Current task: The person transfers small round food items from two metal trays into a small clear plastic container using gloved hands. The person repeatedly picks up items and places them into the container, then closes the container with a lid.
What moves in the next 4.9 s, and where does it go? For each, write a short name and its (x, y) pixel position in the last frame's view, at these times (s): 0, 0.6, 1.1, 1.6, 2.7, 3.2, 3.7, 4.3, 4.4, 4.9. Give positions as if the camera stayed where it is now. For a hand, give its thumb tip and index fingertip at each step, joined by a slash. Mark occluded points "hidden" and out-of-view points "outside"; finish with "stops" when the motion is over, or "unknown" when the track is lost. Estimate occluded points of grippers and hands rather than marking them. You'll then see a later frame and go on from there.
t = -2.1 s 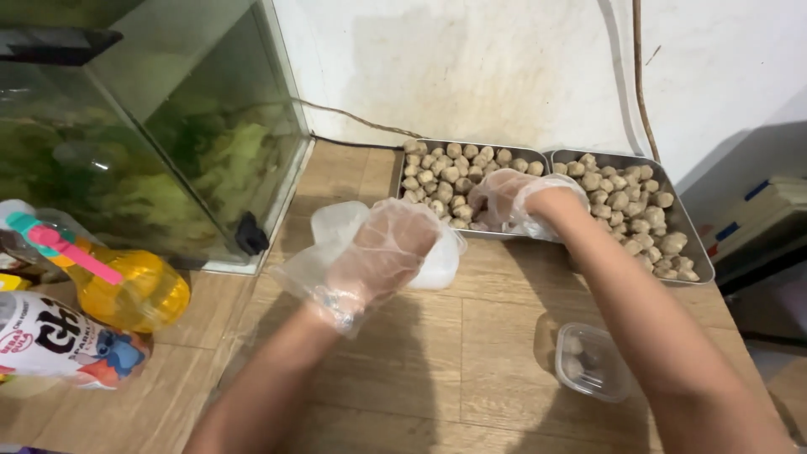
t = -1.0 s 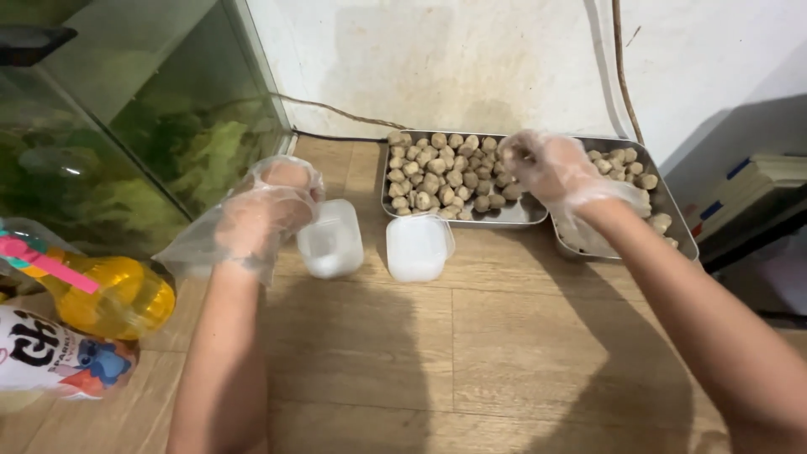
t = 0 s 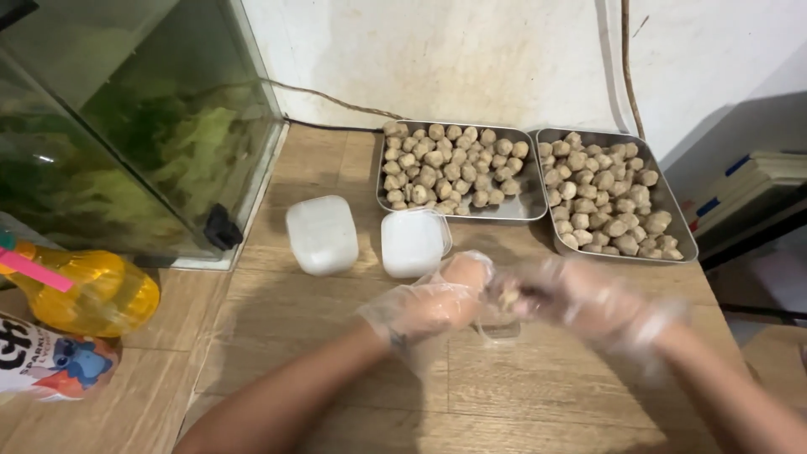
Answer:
small clear plastic container: (499, 315) (510, 317) (517, 315) (512, 306) (536, 309) (532, 312) (511, 318) (633, 408) hidden hidden
clear plastic lid: (417, 240) (417, 240) (417, 240) (417, 240) (531, 275) (533, 305) (510, 311) (633, 402) hidden hidden
handful of meatballs: (511, 298) (508, 331) hidden hidden hidden hidden hidden hidden hidden hidden
left hand: (488, 288)/(495, 269) (500, 286)/(494, 283) (493, 339)/(506, 317) (510, 350)/(526, 332) (537, 267)/(524, 230) (492, 281)/(483, 273) (487, 285)/(476, 288) (515, 301)/(519, 281) (376, 227)/(390, 207) (321, 193)/(325, 193)
right hand: (502, 316)/(492, 306) (520, 221)/(506, 235) (497, 184)/(487, 182) (549, 335)/(505, 300) (486, 319)/(532, 231) (531, 349)/(505, 272) (495, 322)/(478, 288) (461, 195)/(476, 187) (473, 186)/(482, 183) (504, 194)/(501, 180)

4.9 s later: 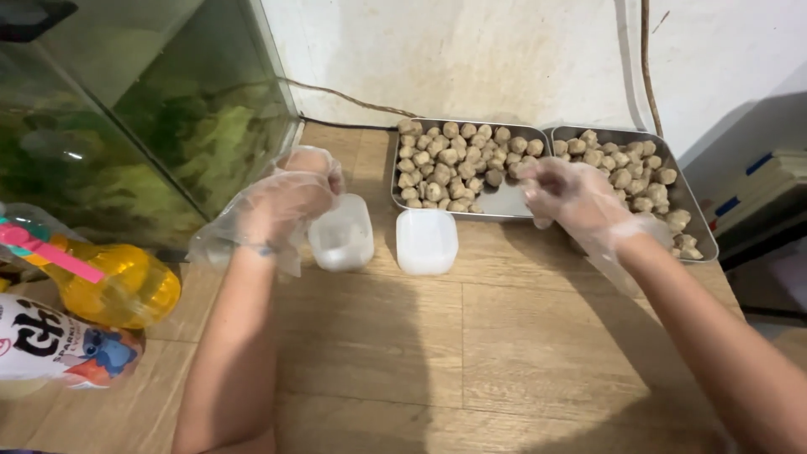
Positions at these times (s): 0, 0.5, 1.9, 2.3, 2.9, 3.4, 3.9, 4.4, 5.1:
small clear plastic container: (340, 231) (337, 232) (523, 313) (529, 316) (530, 307) (528, 305) (535, 315) stops
clear plastic lid: (426, 237) (426, 237) (426, 237) (426, 237) (426, 237) (426, 237) (438, 242) (493, 226) (541, 309)
handful of meatballs: (527, 174) (595, 254) (529, 319) (526, 325) hidden hidden hidden hidden hidden
handful of meatballs: hidden hidden hidden (522, 174) (523, 214) hidden hidden hidden hidden
left hand: (336, 196)/(340, 196) (312, 199)/(326, 195) (465, 267)/(509, 273) (503, 271)/(503, 276) (520, 345)/(536, 330) (538, 362)/(550, 355) (431, 247)/(454, 195) (521, 281)/(523, 189) (512, 287)/(501, 275)
right hand: (520, 198)/(517, 184) (602, 247)/(585, 223) (554, 306)/(521, 319) (518, 195)/(507, 187) (517, 223)/(503, 220) (547, 319)/(525, 302) (580, 250)/(573, 247) (554, 284)/(555, 232) (675, 343)/(541, 280)

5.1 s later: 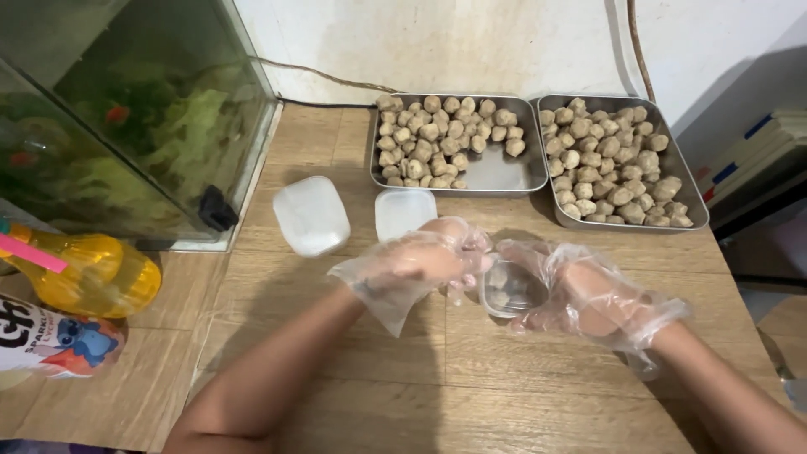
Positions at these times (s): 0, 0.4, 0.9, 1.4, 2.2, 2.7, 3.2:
small clear plastic container: (511, 289) (509, 289) (623, 373) hidden hidden hidden hidden
small clear plastic container: (310, 213) (310, 213) (310, 213) (298, 219) (302, 216) (334, 195) (498, 302)
clear plastic lid: (512, 282) (510, 284) (626, 366) hidden hidden hidden hidden
handful of meatballs: hidden hidden hidden hidden (547, 227) (558, 216) (505, 290)
left hand: (487, 262)/(480, 250) (483, 266)/(486, 263) (526, 271)/(522, 238) (317, 190)/(323, 176) (294, 189)/(278, 175) (287, 190)/(313, 152) (461, 325)/(486, 294)
right hand: (633, 309)/(508, 252) (485, 301)/(482, 261) (510, 166)/(514, 155) (501, 161)/(506, 159) (560, 228)/(545, 204) (569, 215)/(549, 188) (542, 302)/(510, 282)

